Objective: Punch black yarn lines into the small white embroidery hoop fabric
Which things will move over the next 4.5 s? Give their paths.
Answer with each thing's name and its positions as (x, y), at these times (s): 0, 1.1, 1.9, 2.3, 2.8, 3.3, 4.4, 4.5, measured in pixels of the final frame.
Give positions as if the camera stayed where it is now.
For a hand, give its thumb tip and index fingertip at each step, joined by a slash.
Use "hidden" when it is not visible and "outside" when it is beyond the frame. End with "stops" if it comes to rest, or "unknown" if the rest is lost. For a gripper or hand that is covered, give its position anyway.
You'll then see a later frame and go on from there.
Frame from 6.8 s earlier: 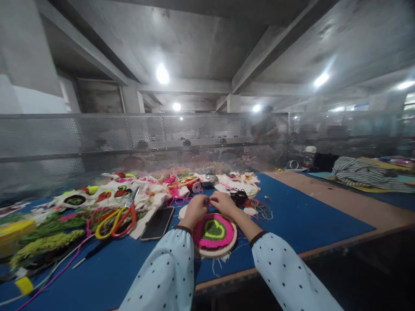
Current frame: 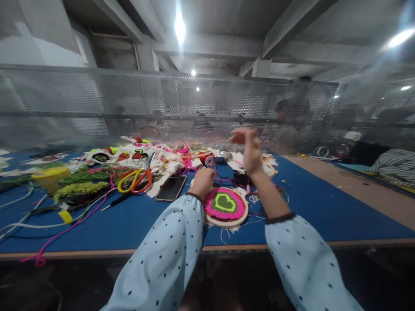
right hand: (241, 144)/(228, 143) (222, 176)/(221, 177) (224, 179)/(224, 167) (220, 171)/(224, 172) (223, 172)/(223, 174) (220, 175)/(220, 176) stops

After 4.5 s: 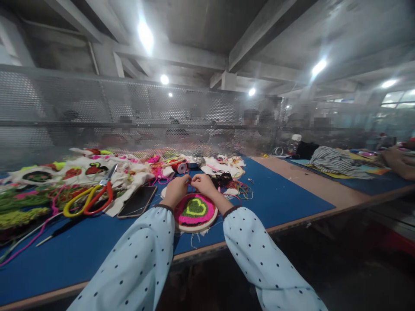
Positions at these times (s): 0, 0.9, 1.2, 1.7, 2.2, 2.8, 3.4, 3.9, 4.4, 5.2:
left hand: (187, 182)/(189, 180) (187, 182)/(189, 181) (188, 183)/(190, 181) (188, 183)/(192, 181) (189, 179)/(190, 180) (189, 180)/(190, 180) (187, 180)/(189, 178) (188, 177)/(188, 179) (189, 176)/(194, 171) (184, 169)/(188, 172)
right hand: (192, 183)/(191, 185) (191, 183)/(189, 184) (190, 183)/(190, 185) (194, 178)/(195, 180) (193, 177)/(194, 180) (193, 177)/(194, 180) (191, 180)/(192, 183) (190, 179)/(191, 182) (193, 177)/(190, 177) (189, 176)/(188, 176)

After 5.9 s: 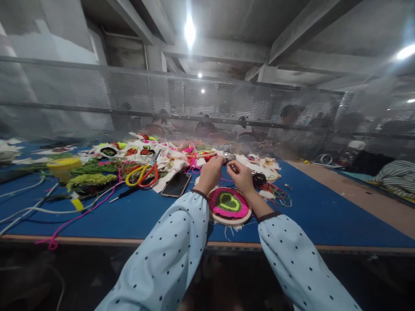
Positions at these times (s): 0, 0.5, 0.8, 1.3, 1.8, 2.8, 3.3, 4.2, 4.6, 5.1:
thin dark threading wire: (226, 162) (230, 161) (226, 161) (228, 162) (229, 162) (227, 161) (235, 137) (212, 148) (212, 151) (213, 148)
left hand: (224, 163)/(224, 164) (224, 165)/(226, 164) (222, 163)/(224, 163) (224, 166)/(226, 166) (223, 168)/(226, 167) (224, 166)/(225, 166) (240, 110)/(247, 112) (203, 118)/(206, 117) stops
right hand: (228, 168)/(227, 169) (232, 163)/(232, 165) (227, 168)/(227, 169) (231, 166)/(230, 167) (230, 166)/(229, 168) (227, 167)/(227, 169) (228, 163)/(224, 165) (219, 174)/(213, 174) (219, 176)/(212, 175) (223, 174)/(215, 173)

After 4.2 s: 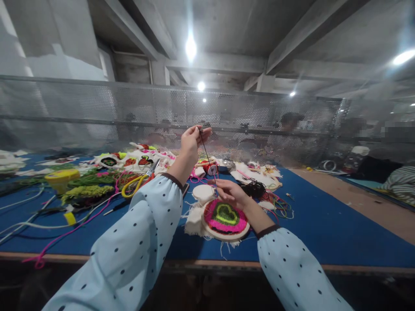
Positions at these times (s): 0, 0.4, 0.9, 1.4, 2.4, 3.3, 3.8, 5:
thin dark threading wire: (207, 157) (208, 161) (209, 157) (212, 156) hidden hidden (282, 146) hidden
left hand: (198, 128)/(202, 127) (198, 129)/(201, 129) (198, 127)/(201, 128) (199, 132)/(201, 132) (201, 180)/(198, 177) (200, 188)/(202, 187) (199, 187)/(202, 185) (215, 181)/(214, 182)
right hand: (215, 183)/(209, 184) (215, 186)/(209, 185) (220, 184)/(212, 182) (223, 180)/(220, 182) (241, 180)/(237, 183) (237, 182)/(234, 185) (272, 168)/(269, 168) unknown

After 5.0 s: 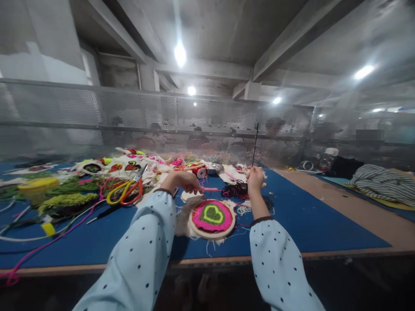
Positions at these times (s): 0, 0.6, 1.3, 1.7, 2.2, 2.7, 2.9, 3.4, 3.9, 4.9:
pink punch needle: (207, 189) (176, 175) (167, 172) (166, 173) (165, 171) (168, 172) (173, 173) (175, 175) (179, 178) (190, 181)
left hand: (203, 185)/(203, 186) (171, 169)/(178, 171) (173, 171)/(175, 169) (172, 169)/(174, 172) (174, 166)/(175, 172) (179, 169)/(178, 172) (188, 172)/(187, 175) (189, 176)/(188, 176) (188, 174)/(188, 178) (202, 184)/(200, 185)

